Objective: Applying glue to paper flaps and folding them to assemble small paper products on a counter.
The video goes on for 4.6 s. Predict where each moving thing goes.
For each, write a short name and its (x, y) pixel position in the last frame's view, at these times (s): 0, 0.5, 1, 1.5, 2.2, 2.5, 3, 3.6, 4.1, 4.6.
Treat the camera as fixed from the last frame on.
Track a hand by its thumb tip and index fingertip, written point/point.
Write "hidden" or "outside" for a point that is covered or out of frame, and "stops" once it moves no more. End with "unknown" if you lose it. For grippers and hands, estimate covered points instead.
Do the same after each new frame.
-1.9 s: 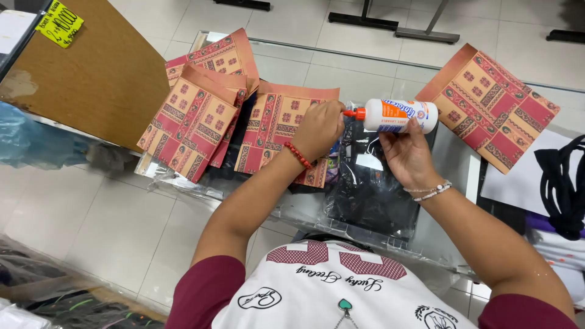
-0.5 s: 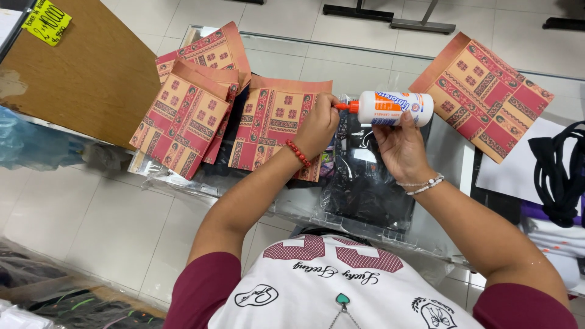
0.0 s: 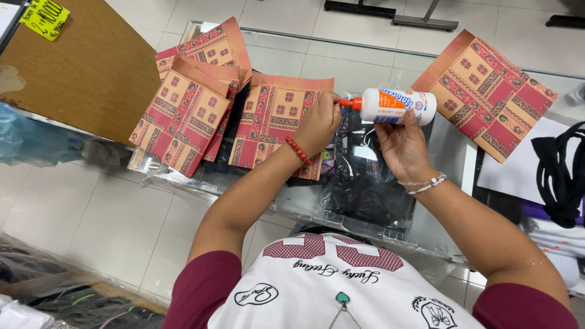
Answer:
left hand: (335, 105)/(339, 102) (337, 107)/(340, 102) (338, 106)/(339, 102) (335, 107)/(339, 105) (333, 104)/(337, 103) (332, 104)/(336, 103) (340, 105)/(338, 101) (331, 97)/(329, 96) (321, 85)/(331, 91) (286, 66)/(282, 59)
right hand: (411, 106)/(401, 104) (416, 105)/(400, 105) (416, 105)/(398, 105) (418, 103)/(397, 105) (415, 105)/(394, 106) (416, 103)/(394, 104) (419, 100)/(394, 101) (419, 99)/(395, 100) (421, 98)/(395, 102) (416, 108)/(397, 100)

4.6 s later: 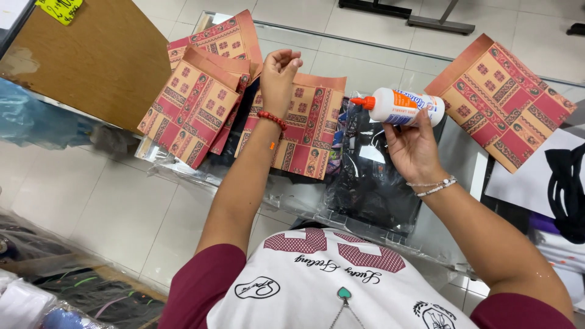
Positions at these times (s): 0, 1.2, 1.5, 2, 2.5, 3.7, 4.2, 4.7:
white glue bottle with orange nozzle: (403, 108) (402, 107) (401, 109) (407, 107) (398, 105) (385, 108) stops
red and tan patterned paper envelope: (292, 122) (292, 122) (292, 122) (292, 122) (282, 122) stops
left hand: (296, 61)/(292, 54) (323, 78)/(319, 71) (313, 78)/(318, 59) (322, 109)/(344, 96) (322, 102)/(326, 110) (317, 103)/(321, 106) stops
right hand: (426, 110)/(407, 101) (423, 108)/(405, 101) (424, 109)/(405, 101) (431, 104)/(410, 104) (402, 112)/(406, 100) (386, 120)/(406, 100) stops

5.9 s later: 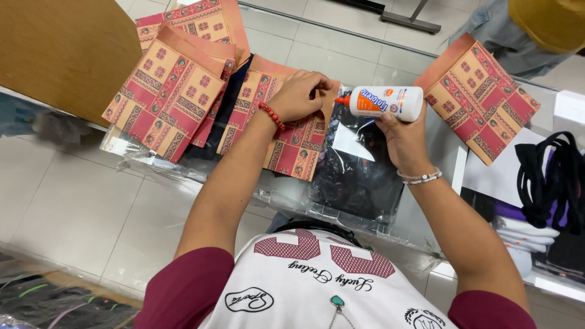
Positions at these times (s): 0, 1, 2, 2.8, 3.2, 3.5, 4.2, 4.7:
white glue bottle with orange nozzle: (383, 102) (377, 119) (375, 122) (366, 136) (361, 144) (360, 146) (364, 136) (369, 122)
left hand: (320, 101)/(329, 89) (315, 101)/(325, 106) (305, 97)/(309, 103) (304, 93)/(306, 103) stops
right hand: (380, 110)/(407, 94) (377, 129)/(398, 110) (379, 133)/(393, 112) (376, 148)/(384, 120) (370, 158)/(375, 127) (369, 160)/(372, 126) (372, 149)/(380, 121) (375, 131)/(387, 110)

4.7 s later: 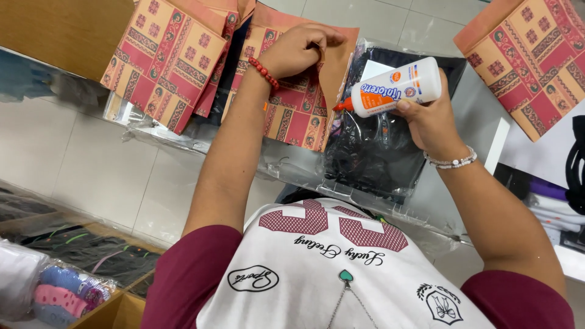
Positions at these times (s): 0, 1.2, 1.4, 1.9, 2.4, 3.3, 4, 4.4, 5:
white glue bottle with orange nozzle: (393, 89) (409, 59) (412, 57) (415, 57) (450, 53) (487, 34) (473, 54) stops
left hand: (316, 53)/(318, 63) (315, 54)/(317, 66) (315, 55)/(317, 65) (317, 54)/(318, 62) (317, 53)/(322, 58) (337, 72)/(336, 46) (303, 141)/(304, 127) (299, 149)/(304, 127) (296, 148)/(303, 123)
right hand: (399, 101)/(416, 74) (406, 73)/(439, 47) (407, 72)/(440, 46) (407, 74)/(442, 46) (483, 59)/(450, 42) (499, 49)/(457, 48) (379, 147)/(371, 137) (301, 174)/(296, 153) (304, 145)/(303, 125)

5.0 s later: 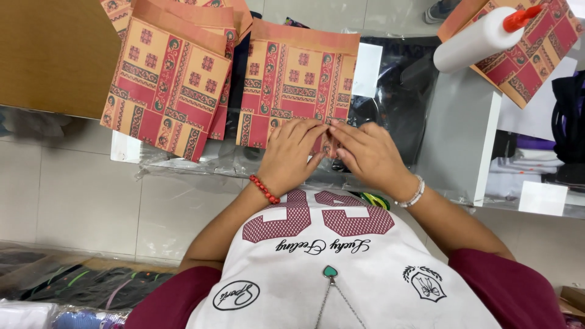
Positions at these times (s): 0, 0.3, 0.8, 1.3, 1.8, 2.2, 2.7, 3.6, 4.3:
white glue bottle with orange nozzle: (479, 41) (479, 41) (479, 41) (479, 41) (479, 41) (479, 41) (479, 41) (461, 40) (392, 146)
red and tan patterned paper envelope: (297, 88) (297, 88) (297, 88) (315, 95) (311, 112) (285, 96) (290, 87) (300, 89) (301, 90)
left hand: (323, 153)/(327, 129) (323, 155)/(329, 138) (323, 153)/(328, 137) (308, 158)/(328, 147) (303, 121)/(307, 92) (335, 92)/(332, 59) (318, 96)/(332, 88) (329, 140)/(334, 125) (326, 167)/(325, 136)
right hand: (336, 151)/(329, 132) (344, 105)/(343, 85) (339, 86)/(343, 74) (365, 90)/(356, 80) (335, 123)/(326, 102) (314, 168)/(303, 140) (439, 107)/(424, 92) (484, 43)/(443, 30) (390, 165)/(404, 127)

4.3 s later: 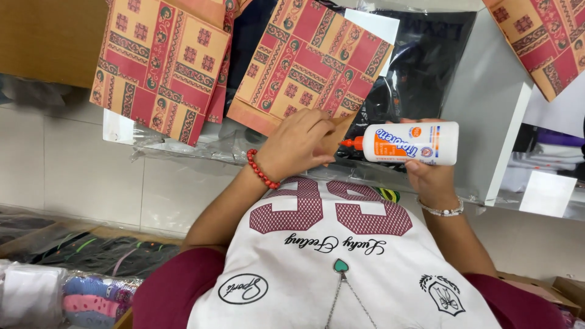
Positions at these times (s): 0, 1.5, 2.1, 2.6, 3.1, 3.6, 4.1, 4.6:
white glue bottle with orange nozzle: (407, 143) (399, 144) (418, 124) (423, 117) (428, 113) (436, 106) (443, 101) (445, 93)
left hand: (332, 160)/(333, 128) (331, 158)/(330, 125) (331, 157)/(330, 126) (331, 156)/(330, 126) (329, 157)/(329, 124) (329, 147)/(327, 122) (325, 146)/(327, 122) (324, 149)/(325, 121)
right hand: (402, 165)/(422, 122) (389, 168)/(411, 126) (410, 138)/(434, 110) (410, 130)/(438, 100) (416, 127)/(445, 98) (422, 119)/(450, 94) (429, 111)/(456, 92) (432, 98)/(459, 80)

